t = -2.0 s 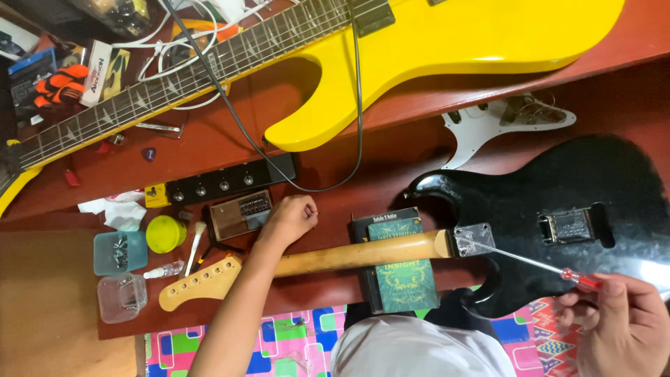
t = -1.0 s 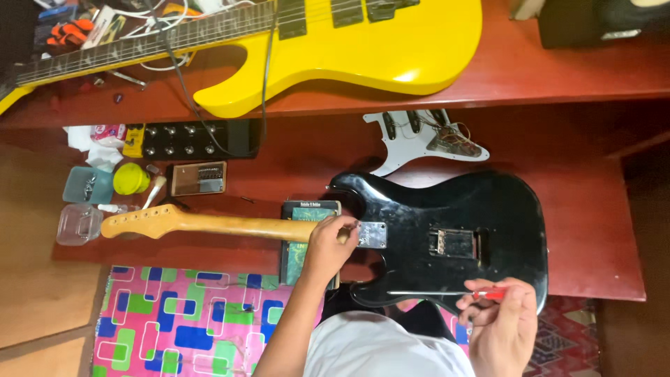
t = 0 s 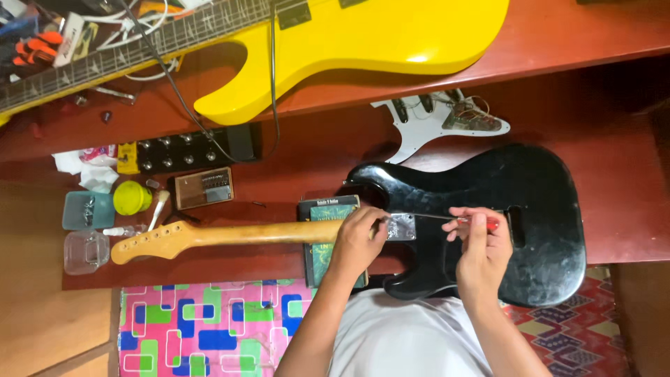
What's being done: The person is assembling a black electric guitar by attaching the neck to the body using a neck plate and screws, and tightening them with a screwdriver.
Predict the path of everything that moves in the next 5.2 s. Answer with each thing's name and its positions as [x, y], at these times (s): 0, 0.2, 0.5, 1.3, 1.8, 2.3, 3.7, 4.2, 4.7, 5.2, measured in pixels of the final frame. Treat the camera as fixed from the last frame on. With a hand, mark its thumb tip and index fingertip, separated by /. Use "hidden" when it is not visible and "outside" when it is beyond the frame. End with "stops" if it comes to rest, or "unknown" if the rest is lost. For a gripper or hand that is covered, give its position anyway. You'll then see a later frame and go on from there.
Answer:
red-handled screwdriver: [452, 219] [459, 221] [446, 227] [425, 222] [409, 207] [411, 208] [411, 193] [421, 195] stops
left hand: [382, 224]/[389, 218] [381, 220]/[387, 216] [381, 218]/[386, 214] [378, 217]/[382, 213] [380, 218]/[386, 213] [415, 215]/[414, 188] [395, 201]/[408, 170] [387, 235]/[380, 209] [398, 209]/[406, 186] [425, 198]/[432, 178]
right hand: [485, 216]/[471, 214] [491, 219]/[479, 218] [463, 228]/[457, 226] [434, 219]/[433, 220] [398, 205]/[399, 200] [399, 210]/[405, 210] [409, 208]/[405, 196] [410, 205]/[409, 193] [411, 211]/[414, 201] [416, 208]/[420, 203]

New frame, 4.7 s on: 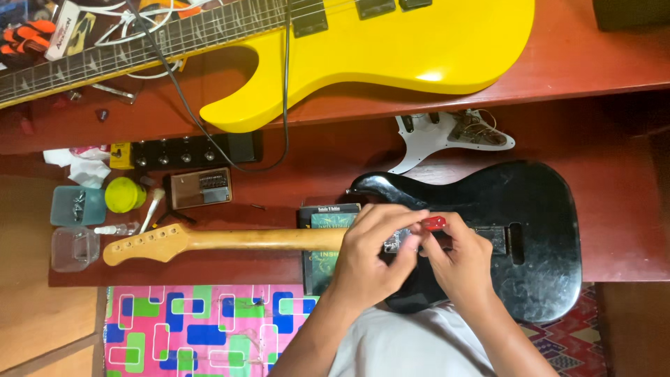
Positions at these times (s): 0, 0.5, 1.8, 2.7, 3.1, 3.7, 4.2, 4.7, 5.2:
red-handled screwdriver: [427, 224] [430, 220] [420, 224] [413, 229] [410, 228] [411, 231] [409, 218] stops
left hand: [413, 236]/[423, 212] [441, 225]/[449, 205] [429, 233]/[428, 214] [413, 235]/[413, 225] [413, 234]/[416, 222] [422, 236]/[423, 215] [408, 231]/[414, 217] [417, 229]/[412, 216] [410, 224]/[417, 219]
right hand: [420, 230]/[423, 220] [425, 227]/[430, 223] [411, 227]/[422, 224] [401, 240]/[406, 229] [399, 233]/[403, 230] [406, 235]/[416, 217] [414, 228]/[423, 213] [407, 218]/[443, 217] [423, 218]/[424, 217]

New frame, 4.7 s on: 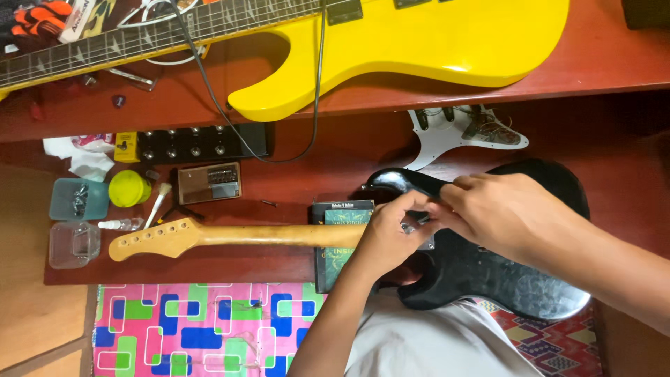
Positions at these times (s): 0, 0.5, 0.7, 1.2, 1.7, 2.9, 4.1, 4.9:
left hand: [443, 224]/[438, 211] [436, 219]/[442, 214] [436, 218]/[440, 213] [435, 221]/[431, 218] [433, 218]/[432, 215] [426, 221]/[435, 213] [423, 222]/[434, 222] [433, 228]/[437, 225]
right hand: [433, 213]/[468, 213] [447, 214]/[448, 212] [446, 217]/[452, 216] [431, 213]/[446, 216] [428, 209]/[449, 213] [428, 211]/[444, 197] [435, 229]/[434, 208] [447, 236]/[448, 221]

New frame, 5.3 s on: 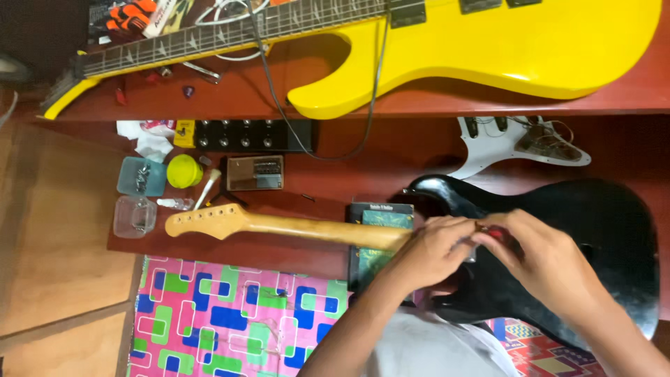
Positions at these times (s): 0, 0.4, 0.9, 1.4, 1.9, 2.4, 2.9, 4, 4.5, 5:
red-handled screwdriver: [489, 232] [482, 252] [515, 273] [531, 276] [592, 302] [590, 285] [573, 265] [546, 252] [539, 242] [540, 245]
long dark neck screw: [308, 197] [308, 197] [348, 206] [400, 219] [468, 235] hidden hidden [481, 241] [479, 242] hidden
left hand: [476, 241]/[481, 239] [351, 216]/[380, 206] [313, 193]/[318, 195] [314, 197]/[318, 195] [466, 240]/[472, 234] [470, 248]/[483, 241] [473, 245]/[494, 228] [477, 242]/[481, 243] [475, 244]/[478, 240] [561, 264]/[565, 235]
right hand: [483, 244]/[489, 233] [477, 251]/[495, 251] [519, 271]/[530, 281] [588, 293]/[576, 303] [625, 306]/[623, 314] [612, 279]/[616, 281] [582, 269]/[592, 266] [547, 250]/[557, 256] [536, 245]/[543, 233] [524, 246]/[521, 242]

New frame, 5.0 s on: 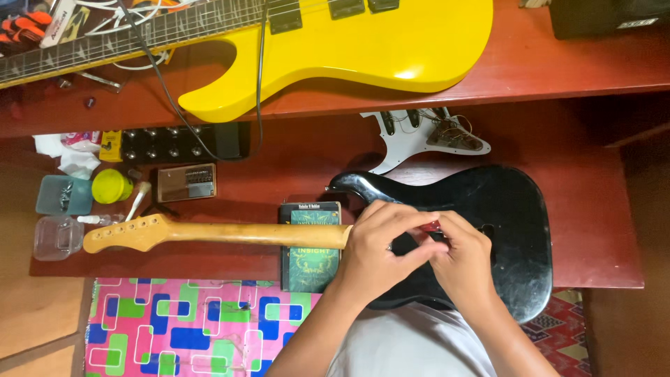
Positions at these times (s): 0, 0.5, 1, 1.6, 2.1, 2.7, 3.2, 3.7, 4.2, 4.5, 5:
red-handled screwdriver: [425, 226] [425, 217] [420, 209] [424, 200] [412, 203] [407, 202] [414, 201] [413, 201] [412, 211] [413, 202] [416, 210]
left hand: [435, 241]/[434, 214] [437, 219]/[444, 201] [431, 214]/[435, 194] [433, 204]/[440, 181] [422, 207]/[427, 188] [417, 202]/[420, 185] [419, 205]/[422, 186] [418, 208]/[422, 186] [419, 215]/[422, 196] [416, 212]/[419, 199] [416, 220]/[417, 220]
right hand: [420, 230]/[416, 226] [422, 226]/[423, 219] [425, 222]/[422, 211] [422, 211]/[426, 206] [409, 212]/[416, 204] [405, 219]/[410, 202] [413, 215]/[410, 203] [410, 216]/[410, 207] [412, 216]/[418, 213] [433, 220]/[427, 188] [411, 214]/[437, 208]

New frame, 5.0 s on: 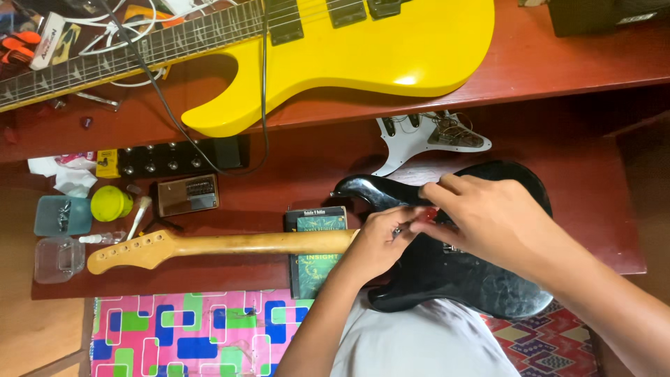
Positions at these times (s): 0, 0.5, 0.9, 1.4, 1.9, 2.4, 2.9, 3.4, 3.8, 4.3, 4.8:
red-handled screwdriver: [423, 217] [416, 224] [415, 223] [414, 219] [417, 218] [412, 219] [404, 221] [407, 222] stops
left hand: [423, 226]/[423, 225] [418, 225]/[428, 221] [418, 225]/[425, 228] [426, 223]/[424, 224] [422, 225]/[431, 221] [416, 228]/[420, 227] [414, 226]/[418, 227] [418, 227]/[413, 235] [419, 232]/[422, 227] [413, 226]/[423, 223] [417, 230]/[427, 222]
right hand: [419, 222]/[444, 214] [429, 234]/[435, 227] [425, 228]/[429, 216] [437, 230]/[436, 221] [430, 221]/[435, 214] [415, 225]/[428, 218] [421, 228]/[430, 218] [416, 227]/[422, 211] [425, 231]/[433, 219] [423, 232]/[427, 216] [435, 233]/[427, 224]

